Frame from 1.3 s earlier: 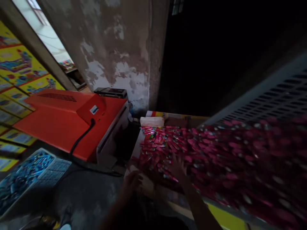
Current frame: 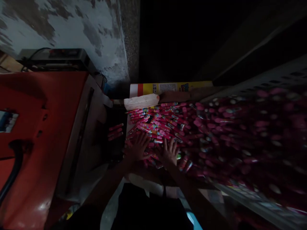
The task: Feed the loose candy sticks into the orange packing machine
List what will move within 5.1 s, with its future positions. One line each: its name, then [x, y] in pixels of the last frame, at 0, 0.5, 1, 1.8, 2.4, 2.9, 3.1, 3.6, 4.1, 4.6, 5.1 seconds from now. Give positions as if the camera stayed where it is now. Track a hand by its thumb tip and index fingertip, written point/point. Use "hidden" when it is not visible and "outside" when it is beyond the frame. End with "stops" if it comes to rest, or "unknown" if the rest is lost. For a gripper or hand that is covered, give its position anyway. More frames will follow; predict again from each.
pile of pink candy sticks: [156, 135] [152, 134] [147, 136] [145, 138] [148, 134] [142, 137] [144, 133] [142, 137] [147, 137] [146, 138] [137, 140]
left hand: [149, 153]/[149, 137] [136, 148]/[136, 135] [129, 147]/[132, 138] unknown
right hand: [158, 149]/[166, 138] [145, 153]/[146, 140] [141, 153]/[145, 140] [132, 151]/[127, 143] [147, 124]/[148, 114] [134, 134]/[132, 126] [151, 124]/[154, 115] [142, 123]/[147, 114] [156, 123]/[162, 114] [144, 146]/[145, 133] [135, 156]/[135, 142]

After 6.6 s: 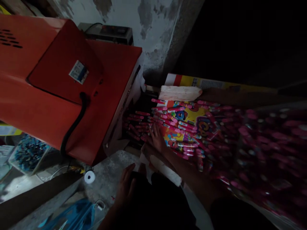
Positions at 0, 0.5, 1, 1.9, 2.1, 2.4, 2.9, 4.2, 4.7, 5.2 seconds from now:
pile of pink candy sticks: [161, 127] [168, 125] [173, 124] [247, 137] outside outside [304, 161] [225, 145] [211, 143] [199, 141]
left hand: [133, 178]/[134, 166] [136, 175]/[136, 162] [139, 171]/[139, 159] [207, 152]/[214, 141] outside outside [264, 156]/[283, 160] [142, 150]/[144, 144] [144, 152]/[145, 146] [160, 151]/[164, 145]
right hand: [149, 138]/[150, 128] [156, 135]/[159, 125] [174, 126]/[182, 118] [250, 177]/[264, 165] [261, 208]/[277, 195] [244, 212]/[256, 200] [260, 197]/[266, 184] unknown

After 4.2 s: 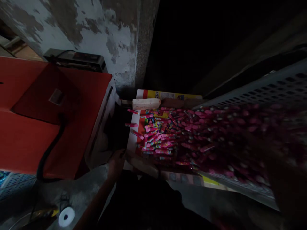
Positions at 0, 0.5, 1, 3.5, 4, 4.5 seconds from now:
pile of pink candy sticks: [177, 135] [171, 136] [164, 137] [165, 134] [158, 135] [153, 135]
pink candy stick: hidden hidden hidden [154, 130] [141, 136] hidden
left hand: [123, 155]/[124, 150] [124, 156]/[125, 151] [138, 152]/[141, 147] [148, 123]/[147, 127] [135, 133]/[135, 134] [119, 169]/[122, 169]

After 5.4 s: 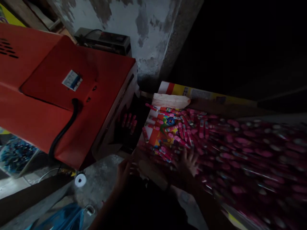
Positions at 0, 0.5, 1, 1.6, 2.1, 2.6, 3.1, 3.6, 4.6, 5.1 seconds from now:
pile of pink candy sticks: [182, 146] [163, 132] [162, 131] [166, 131] [189, 130] [161, 132] [158, 134] [157, 136] [161, 137] [169, 150]
left hand: [133, 159]/[136, 159] [124, 164]/[128, 162] [119, 161]/[123, 160] [132, 156]/[134, 156] [194, 123]/[198, 117] [156, 124]/[158, 115] [161, 121]/[162, 112] [150, 125]/[150, 116] [162, 113]/[162, 109] [162, 141]/[163, 143]
right hand: [171, 156]/[182, 146] [147, 130]/[158, 122] [140, 134]/[144, 125] [151, 124]/[158, 116] [197, 124]/[206, 117] [161, 122]/[169, 115] [155, 131]/[160, 122] [159, 133]/[164, 125] [165, 136]/[171, 129] [167, 130]/[161, 128]

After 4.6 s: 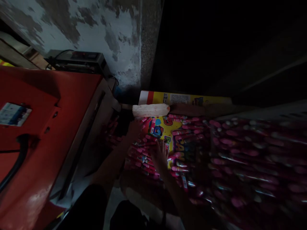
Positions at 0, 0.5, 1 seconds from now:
pile of pink candy sticks: [149, 152] [149, 176] [147, 160]
left hand: [145, 125]/[145, 120] [139, 166]/[145, 165] [117, 156]/[118, 148]
right hand: [153, 149]/[158, 140] [142, 153]/[138, 149] [168, 171]/[168, 162]

